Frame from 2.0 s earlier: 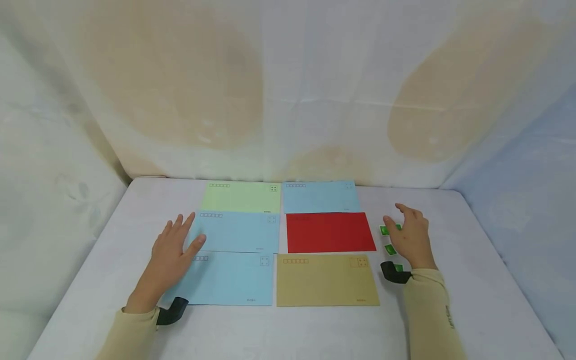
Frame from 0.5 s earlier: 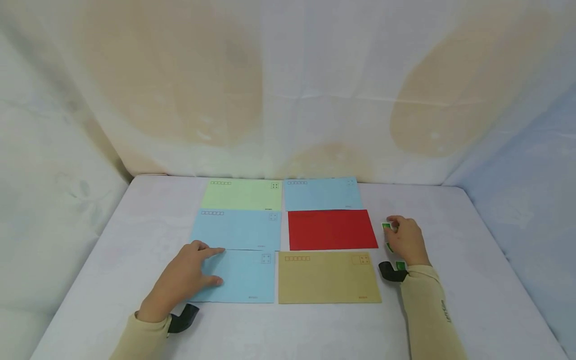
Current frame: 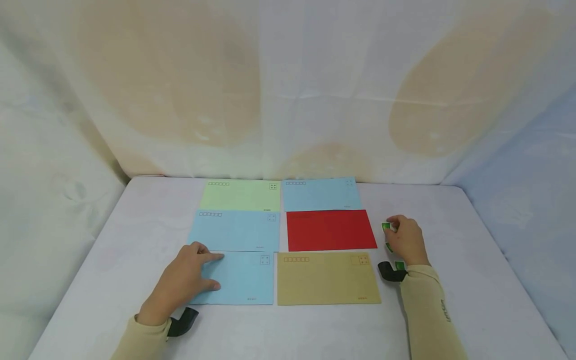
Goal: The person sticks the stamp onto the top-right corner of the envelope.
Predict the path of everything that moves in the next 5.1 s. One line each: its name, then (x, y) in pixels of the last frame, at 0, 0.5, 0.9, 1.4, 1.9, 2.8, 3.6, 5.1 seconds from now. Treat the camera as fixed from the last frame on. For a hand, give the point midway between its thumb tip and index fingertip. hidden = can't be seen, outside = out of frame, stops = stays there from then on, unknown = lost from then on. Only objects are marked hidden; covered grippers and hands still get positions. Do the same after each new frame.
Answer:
green postage stamp: (386, 226) (385, 228) (384, 225) (379, 220) (369, 218) (348, 218) (326, 221) (280, 231)
right hand: (393, 226) (395, 226) (394, 223) (390, 217) (380, 215) (358, 216) (333, 220) (286, 230)

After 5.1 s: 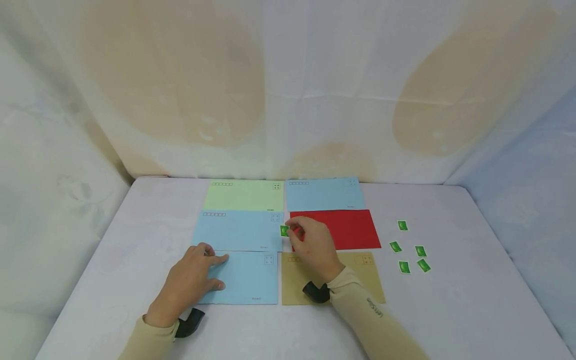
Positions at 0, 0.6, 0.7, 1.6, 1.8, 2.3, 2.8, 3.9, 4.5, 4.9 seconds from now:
green postage stamp: (284, 231) (272, 238) (271, 238) (263, 248) (262, 250) (259, 255) (259, 257) stops
right hand: (290, 230) (279, 235) (277, 236) (269, 246) (268, 248) (266, 252) (266, 254) stops

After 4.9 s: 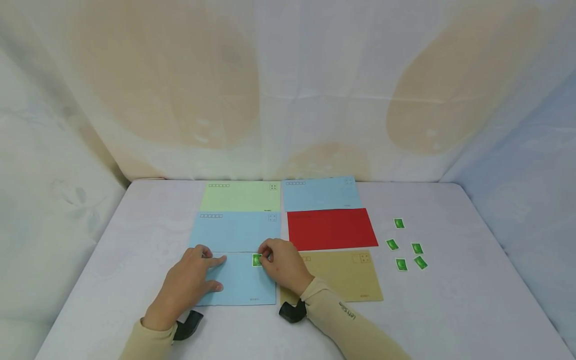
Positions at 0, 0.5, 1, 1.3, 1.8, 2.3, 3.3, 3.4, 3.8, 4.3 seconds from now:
left hand: (226, 275) (226, 276) (225, 275) (226, 275) (225, 275) (225, 275) (224, 271) (227, 269) (238, 266) (255, 264)
right hand: (264, 257) (264, 257) (263, 258) (263, 259) (263, 258) (263, 257) (279, 238) (284, 237) (306, 231) (332, 226)

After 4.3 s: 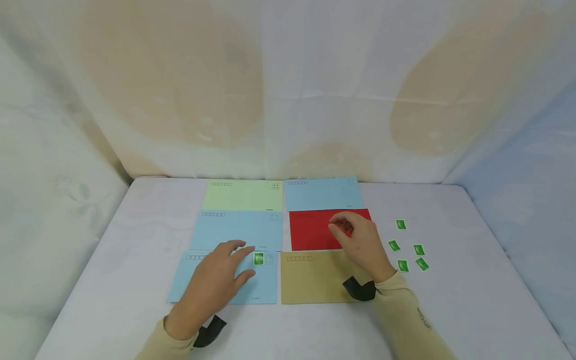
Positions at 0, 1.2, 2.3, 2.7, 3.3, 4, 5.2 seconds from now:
left hand: (257, 263) (303, 271) (310, 281) (309, 283) stops
right hand: (334, 226) (390, 225) (399, 239) (399, 242) (397, 243) (399, 246) (403, 244)

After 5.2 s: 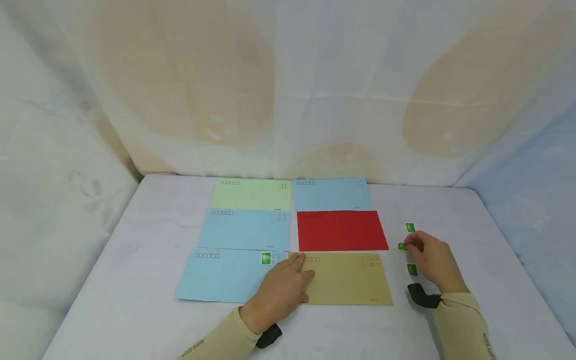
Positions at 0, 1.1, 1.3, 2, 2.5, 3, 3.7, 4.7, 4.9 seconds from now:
green postage stamp: (403, 246) (402, 244) (400, 244) (393, 245) (386, 248) (377, 252) (372, 255) (367, 260) (366, 260)
right hand: (413, 247) (411, 243) (410, 243) (403, 244) (397, 246) (387, 249) (382, 252) (377, 258) (376, 258)

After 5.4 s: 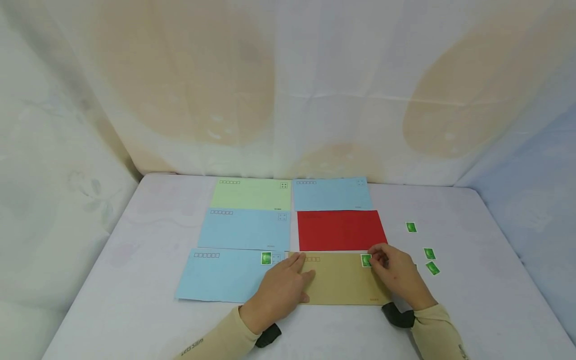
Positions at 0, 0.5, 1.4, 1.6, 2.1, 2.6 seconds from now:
right hand: (376, 259) (376, 260) (375, 258) (376, 257) (380, 253) (391, 244)

